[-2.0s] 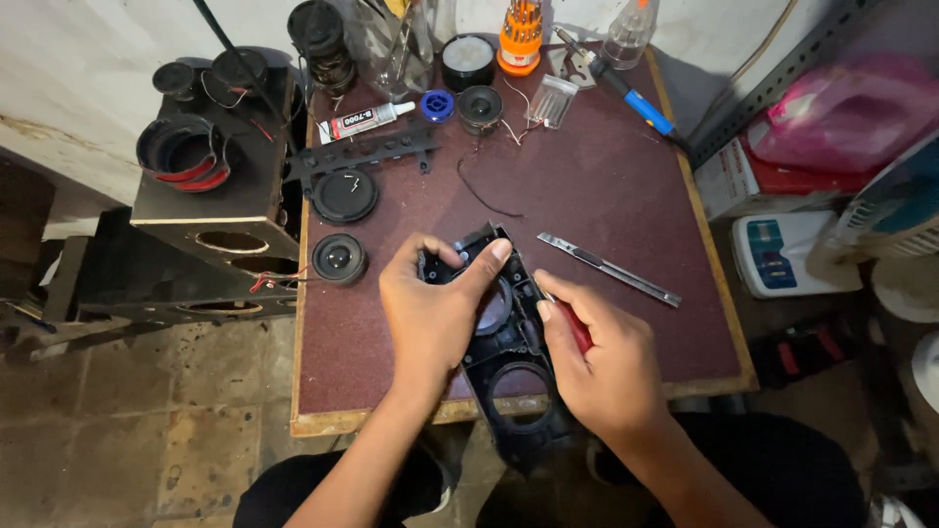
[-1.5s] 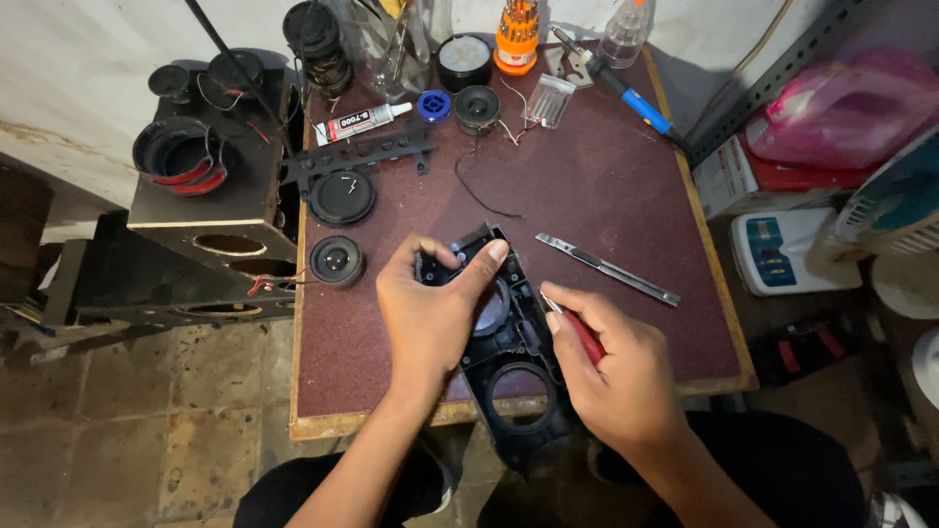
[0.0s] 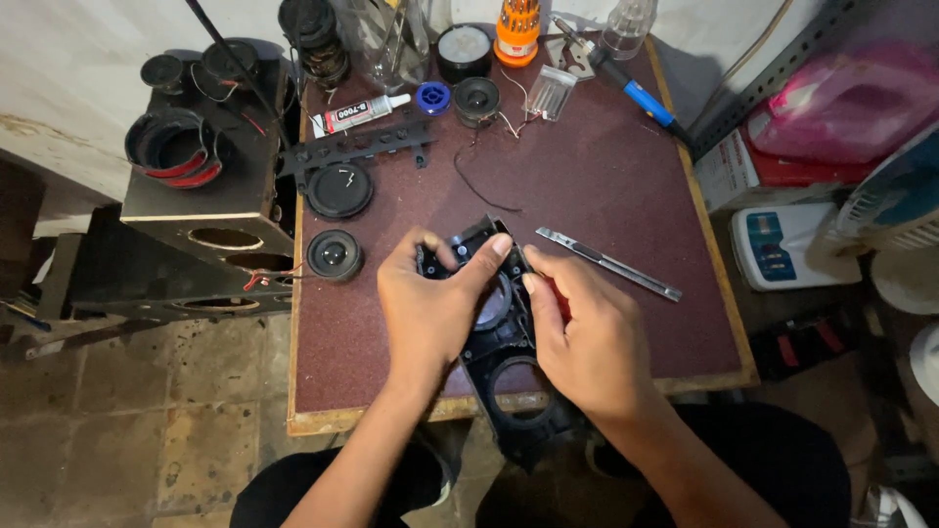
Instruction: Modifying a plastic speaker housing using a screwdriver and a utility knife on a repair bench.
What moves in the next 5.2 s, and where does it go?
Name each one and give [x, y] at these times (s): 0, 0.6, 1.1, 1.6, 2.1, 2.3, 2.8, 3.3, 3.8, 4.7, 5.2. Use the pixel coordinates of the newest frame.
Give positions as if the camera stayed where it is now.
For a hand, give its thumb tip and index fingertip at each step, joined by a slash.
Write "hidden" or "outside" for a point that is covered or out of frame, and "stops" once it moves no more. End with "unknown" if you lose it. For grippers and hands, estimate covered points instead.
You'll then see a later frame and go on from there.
red-handled screwdriver: [558, 298] [584, 268] [542, 262] [593, 234] [570, 268] [573, 287] [566, 293] [569, 292] [572, 288] [578, 311] [581, 310]
left hand: [500, 241]/[454, 266] [501, 241]/[458, 262] [500, 241]/[456, 263] [501, 242]/[457, 264] [515, 239]/[471, 258] [514, 239]/[469, 257] [503, 238]/[461, 260] stops
right hand: [530, 274]/[525, 254] [556, 260]/[554, 238] [535, 256]/[547, 276] [547, 227]/[545, 256] [556, 258]/[535, 259] [554, 277]/[527, 260] [549, 278]/[528, 265] [551, 275]/[525, 267] [547, 260]/[520, 257] [558, 296]/[541, 281] [561, 300]/[545, 284]

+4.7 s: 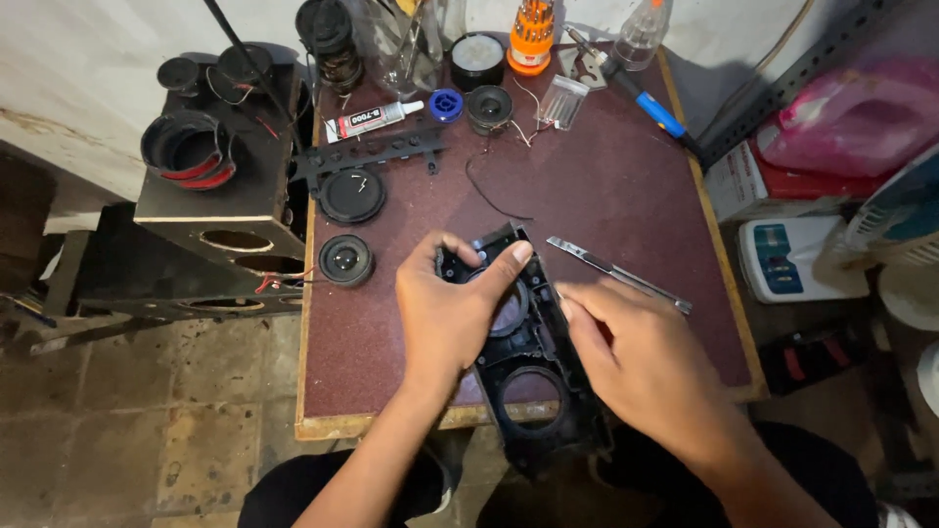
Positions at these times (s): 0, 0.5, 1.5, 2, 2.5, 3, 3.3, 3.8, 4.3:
red-handled screwdriver: [591, 323] [593, 322] [555, 270] [592, 264] [627, 273] [615, 347] [613, 356] [598, 358] [583, 336]
right hand: [571, 308]/[554, 292] [574, 312]/[558, 295] [550, 264]/[539, 246] [547, 261]/[546, 264] [591, 258]/[585, 290] [607, 344]/[573, 307] [604, 356]/[572, 316] [597, 357]/[571, 306] [573, 326]/[560, 282]

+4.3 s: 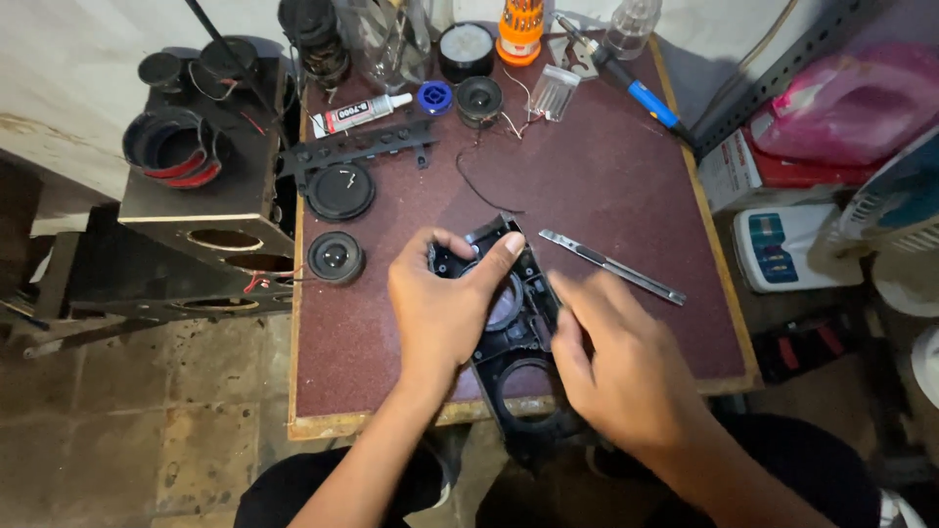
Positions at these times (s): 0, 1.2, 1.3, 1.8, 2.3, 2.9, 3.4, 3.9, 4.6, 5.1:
red-handled screwdriver: [577, 329] [585, 338] [570, 310] [602, 376] [608, 380] [562, 286] [583, 323] [604, 236] [595, 238] [569, 246]
left hand: [512, 240]/[469, 265] [517, 241]/[470, 268] [517, 241]/[470, 267] [517, 239]/[471, 265] [515, 237]/[470, 260] [522, 246]/[472, 263] [525, 248]/[477, 264] [501, 234]/[494, 260] stops
right hand: [566, 319]/[552, 274] [576, 330]/[558, 290] [566, 300]/[547, 263] [596, 364]/[575, 319] [600, 370]/[576, 322] [557, 277]/[543, 251] [578, 313]/[553, 285] [580, 232]/[570, 227] [559, 246]/[554, 254] [552, 248]/[572, 265]

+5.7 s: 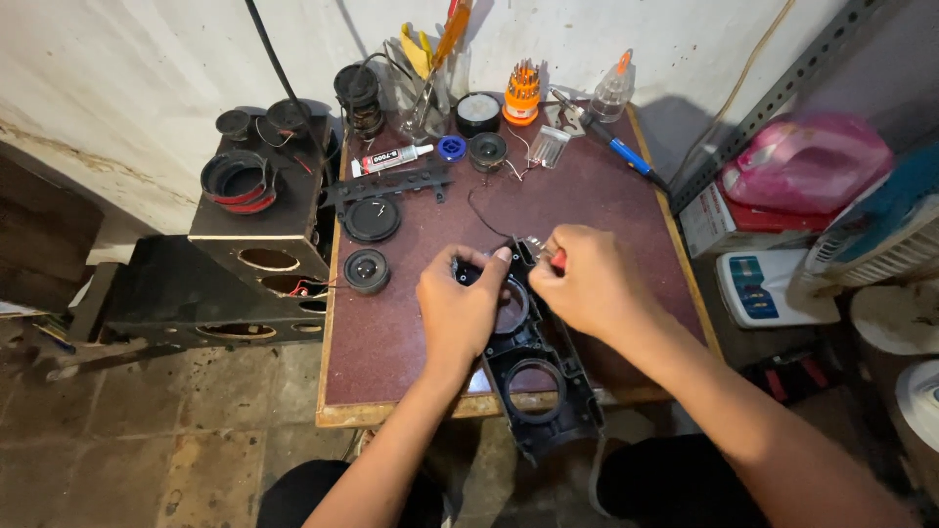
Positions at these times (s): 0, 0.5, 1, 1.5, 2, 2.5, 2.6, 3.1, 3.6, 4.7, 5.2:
red-handled screwdriver: [555, 257] [575, 273] [568, 283] [560, 279] [566, 281] [566, 283] [559, 282] [575, 290] [573, 285] [561, 285] [559, 282]
right hand: [546, 262]/[566, 271] [566, 272]/[541, 266] [556, 274]/[535, 267] [549, 269]/[538, 264] [558, 275]/[542, 271] [557, 278]/[537, 272] [555, 278]/[540, 270] [560, 280]/[543, 266] [560, 279]/[543, 263] [552, 279]/[546, 264] [551, 275]/[543, 260]

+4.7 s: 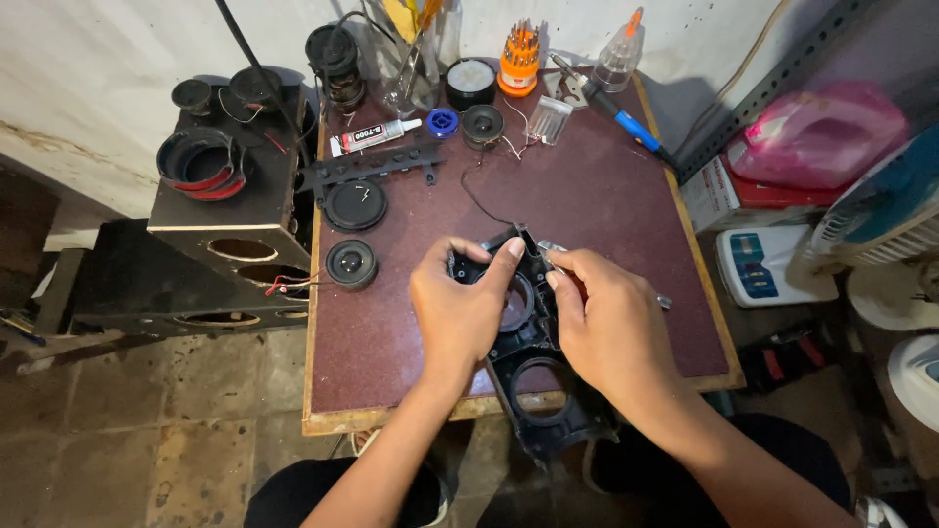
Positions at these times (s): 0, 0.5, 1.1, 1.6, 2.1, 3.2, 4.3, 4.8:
black plastic speaker housing: [528, 345] [529, 344] [525, 349] [537, 351] [537, 352] [534, 360] stops
red-handled screwdriver: [566, 279] [564, 275] [575, 286] [596, 307] [605, 317] [615, 299] [633, 314] [618, 306]
left hand: [511, 243]/[484, 261] [514, 245]/[484, 265] [518, 249]/[488, 265] [516, 271]/[495, 264] [517, 279]/[497, 273] [532, 280]/[507, 276] [540, 275]/[515, 273] [547, 273]/[516, 271]
right hand: [557, 272]/[549, 255] [556, 268]/[546, 251] [554, 270]/[541, 253] [554, 290]/[549, 273] [564, 302]/[555, 286] [574, 285]/[568, 288] [587, 293]/[584, 296] [587, 292]/[588, 304]

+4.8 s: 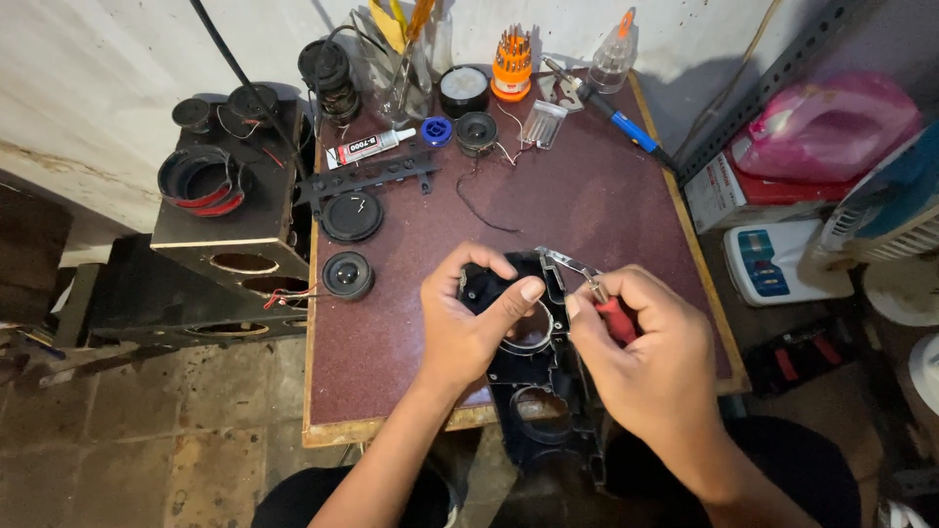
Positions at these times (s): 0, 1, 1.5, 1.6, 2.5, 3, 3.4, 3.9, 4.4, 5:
black plastic speaker housing: [534, 371] [537, 370] [551, 379] [550, 378] [527, 377] stops
red-handled screwdriver: [612, 314] [616, 307] [613, 311] [612, 311] [610, 336] [608, 339] [607, 339] [594, 328] [584, 320] [587, 314]
right hand: [580, 300]/[582, 313] [580, 296]/[577, 293] [591, 298]/[604, 312] [591, 302]/[600, 305] [586, 315]/[571, 281] [583, 323]/[571, 283] [578, 321]/[571, 285] [574, 315]/[565, 281] [569, 305]/[563, 282] [567, 299]/[560, 278]

